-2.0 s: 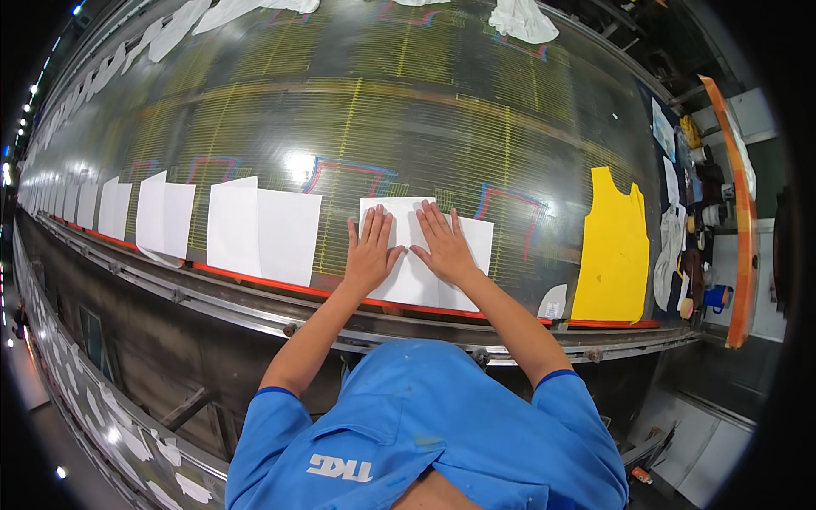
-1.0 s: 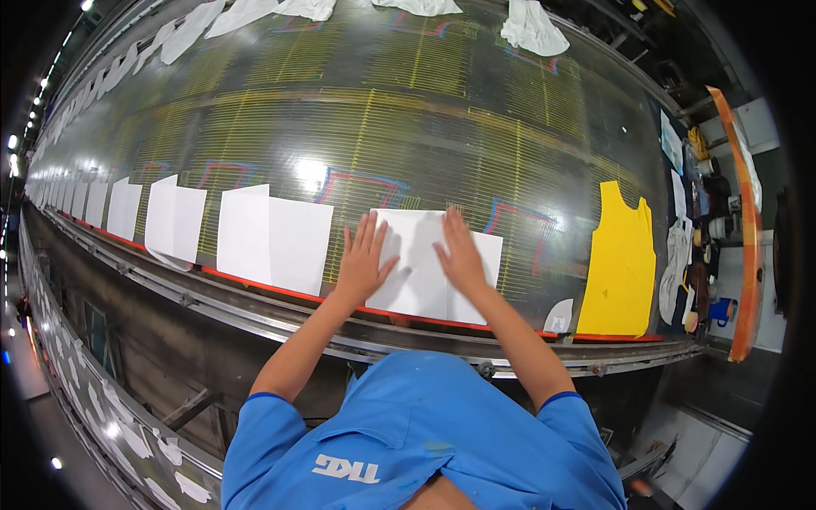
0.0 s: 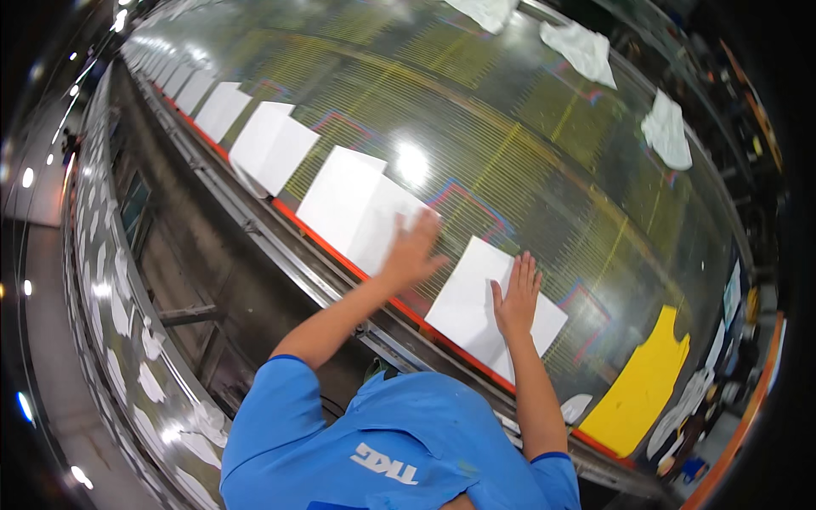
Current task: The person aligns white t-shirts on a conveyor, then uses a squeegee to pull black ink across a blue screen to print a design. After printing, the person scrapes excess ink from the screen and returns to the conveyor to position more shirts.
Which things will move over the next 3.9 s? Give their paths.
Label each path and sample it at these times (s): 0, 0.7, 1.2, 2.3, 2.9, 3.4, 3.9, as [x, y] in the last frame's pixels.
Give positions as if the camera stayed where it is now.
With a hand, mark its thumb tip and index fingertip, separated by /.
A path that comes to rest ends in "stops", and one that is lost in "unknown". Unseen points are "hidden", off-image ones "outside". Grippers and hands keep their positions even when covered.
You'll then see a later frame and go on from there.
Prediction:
left hand: [442, 260]/[432, 217] [428, 267]/[423, 222] [472, 290]/[475, 246] [549, 495]/[571, 489] outside outside outside
right hand: [495, 283]/[521, 259] [494, 278]/[521, 254] [523, 274]/[553, 257] [437, 465]/[434, 461] [540, 489]/[542, 485] outside outside

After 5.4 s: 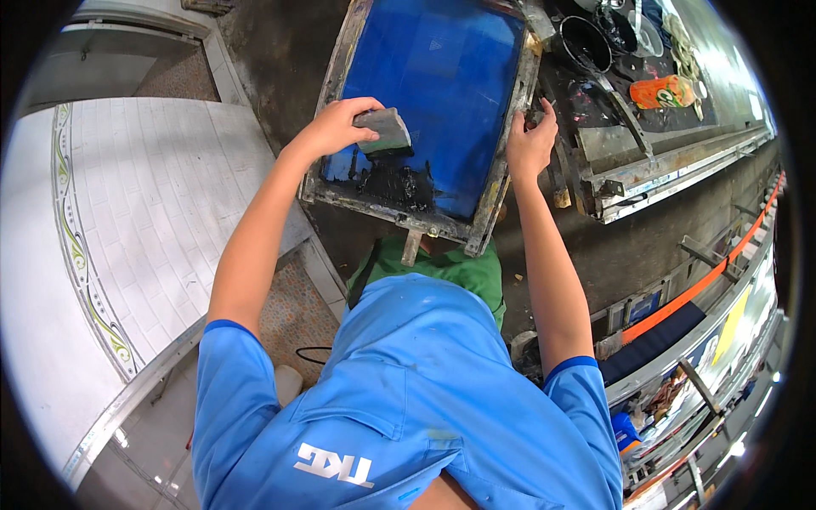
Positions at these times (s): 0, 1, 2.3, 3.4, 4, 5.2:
blue mesh printing screen with metal frame: [427, 105] [427, 104] [430, 98] [430, 98] [442, 95] [438, 94]
small gray-green squeegee: [385, 133] [377, 158] [407, 167] [384, 215] [379, 181] [402, 142]
left hand: [379, 139]/[382, 116] [370, 161]/[383, 147] [398, 158]/[407, 149] [360, 241]/[385, 220] [363, 224]/[378, 214] [389, 133]/[399, 128]

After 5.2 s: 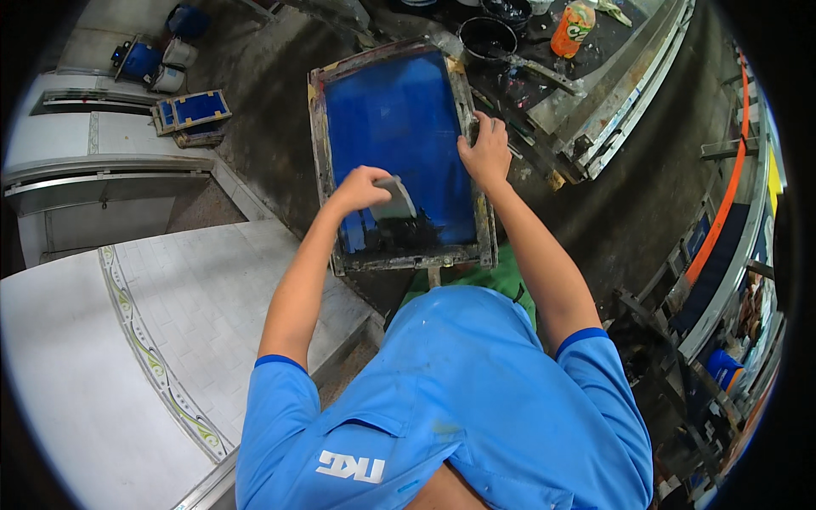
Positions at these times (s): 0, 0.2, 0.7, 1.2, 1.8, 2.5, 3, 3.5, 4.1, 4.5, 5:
blue mesh printing screen with metal frame: [399, 150] [399, 148] [398, 147] [398, 150] [398, 149] [398, 151] [398, 152] [399, 151] [399, 152] [400, 151] [332, 180]
small gray-green squeegee: [393, 201] [383, 217] [390, 218] [380, 239] [402, 212] [393, 216] [387, 262] [325, 233] [330, 223] [342, 228] [295, 305]
left hand: [382, 198]/[390, 191] [374, 211]/[377, 202] [375, 231]/[381, 212] [368, 253]/[373, 233] [398, 206]/[403, 201] [382, 229]/[389, 210] [377, 290]/[383, 262] [305, 229]/[309, 227] [304, 213]/[318, 219] [312, 216]/[332, 217] [275, 286]/[293, 275]
right hand: [463, 138]/[478, 113] [463, 138]/[478, 113] [464, 139]/[478, 115] [464, 139]/[479, 115] [463, 137]/[478, 112] [463, 140]/[478, 114] [465, 140]/[479, 115] [465, 139]/[478, 114] [468, 138]/[481, 112] [477, 133]/[488, 116] [383, 174]/[386, 137]

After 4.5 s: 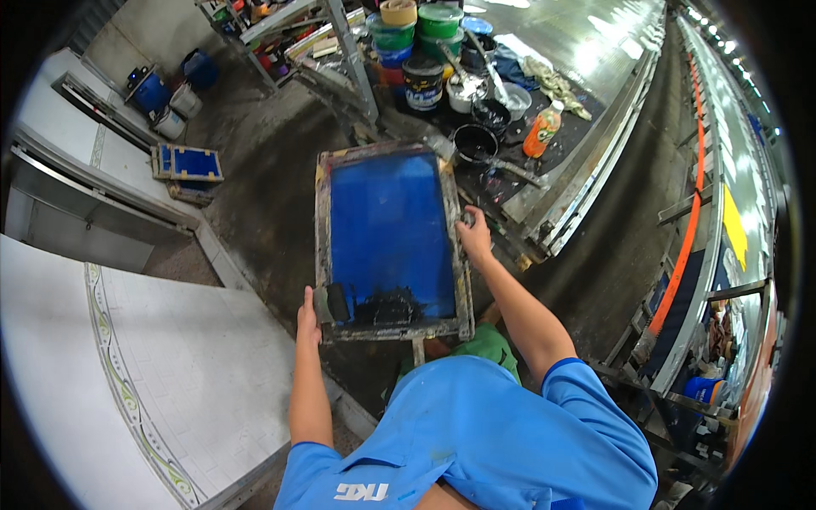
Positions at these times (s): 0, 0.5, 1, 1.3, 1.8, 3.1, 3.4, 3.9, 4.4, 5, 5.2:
blue mesh printing screen with metal frame: [391, 237] [334, 255] [582, 60] [695, 146] [712, 158] [707, 85] [716, 93] [732, 111] [734, 135] [725, 145] [725, 143]
small gray-green squeegee: [330, 303] [278, 370] [349, 277] [595, 206] [656, 152] hidden hidden [708, 91] [720, 115] [714, 120] [714, 119]
left hand: [305, 288]/[322, 293] [262, 349]/[278, 341] [311, 282]/[325, 251] [593, 162]/[578, 157] [653, 124]/[652, 135] [687, 65]/[682, 71] [685, 60]/[680, 66] [709, 83]/[710, 90] [724, 111]/[722, 116] [719, 117]/[715, 124] [719, 116]/[714, 122]
right hand: [458, 224]/[468, 210] [391, 250]/[394, 220] [708, 185]/[707, 153] [728, 221]/[725, 215] [739, 220]/[736, 219] [722, 106]/[723, 106] [730, 111]/[732, 113] [745, 134]/[746, 137] [743, 157]/[744, 163] [731, 171]/[730, 175] [731, 169]/[730, 174]

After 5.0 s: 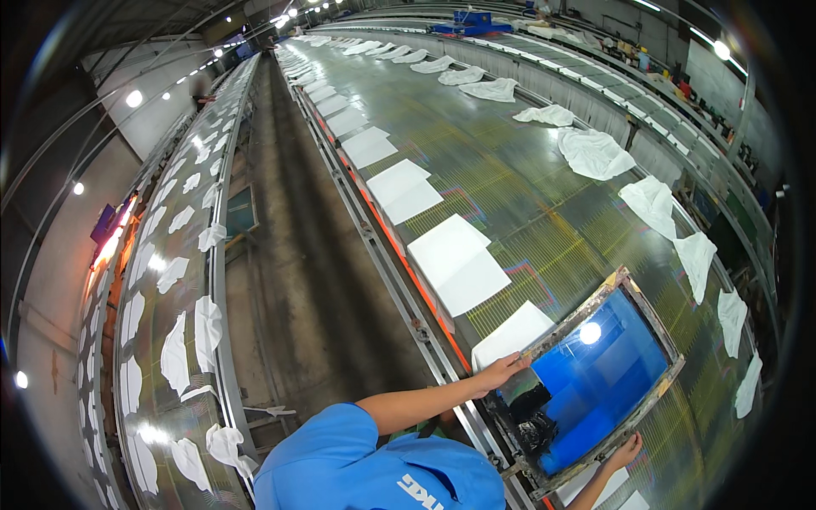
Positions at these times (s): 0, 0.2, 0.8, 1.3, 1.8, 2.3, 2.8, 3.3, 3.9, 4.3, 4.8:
small gray-green squeegee: [522, 391] [520, 385] [524, 378] [525, 380] [526, 383] [524, 384] [510, 383] [506, 383] [508, 385] [509, 393] [521, 387]
left hand: [527, 358]/[520, 355] [522, 354]/[514, 347] [523, 348]/[521, 351] [522, 348]/[514, 347] [527, 352]/[515, 344] [523, 353]/[513, 346] [513, 349]/[509, 345] [509, 345]/[509, 345] [512, 344]/[511, 344] [508, 359]/[506, 351] [518, 356]/[517, 351]
right hand: [637, 435]/[637, 432] [635, 431]/[635, 428] [624, 427]/[623, 426] [624, 427]/[624, 425] [625, 428]/[625, 427] [621, 432]/[621, 430] [602, 436]/[610, 427] [540, 430]/[551, 410] [538, 426]/[551, 410] [541, 427]/[553, 412] [546, 424]/[552, 416]

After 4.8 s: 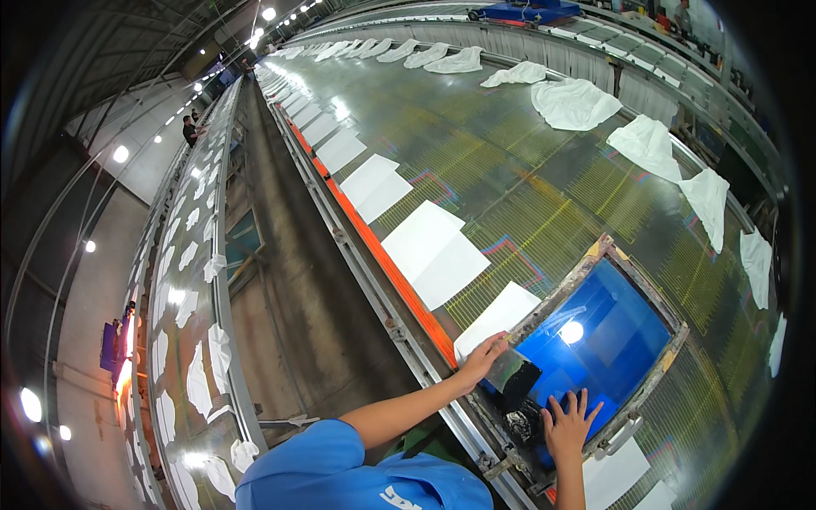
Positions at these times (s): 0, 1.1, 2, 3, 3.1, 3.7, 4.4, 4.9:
blue mesh printing screen with metal frame: [589, 357] [578, 370] [569, 377] [574, 372] [575, 372] [579, 367] [579, 362] [609, 350]
small gray-green squeegee: [513, 374] [499, 351] [489, 373] [490, 369] [491, 369] [502, 364] [519, 361] [520, 363]
left hand: [503, 341]/[507, 334] [490, 321]/[503, 327] [490, 331]/[500, 331] [488, 331]/[501, 333] [487, 331]/[500, 333] [497, 332]/[506, 333] [508, 330]/[517, 333] [507, 324]/[517, 329]
right hand: [545, 412]/[553, 402] [620, 415]/[632, 406] [532, 415]/[549, 398] [574, 415]/[585, 403] [590, 419]/[601, 409] [636, 418]/[643, 414] [646, 411]/[650, 403] [692, 407]/[697, 399]

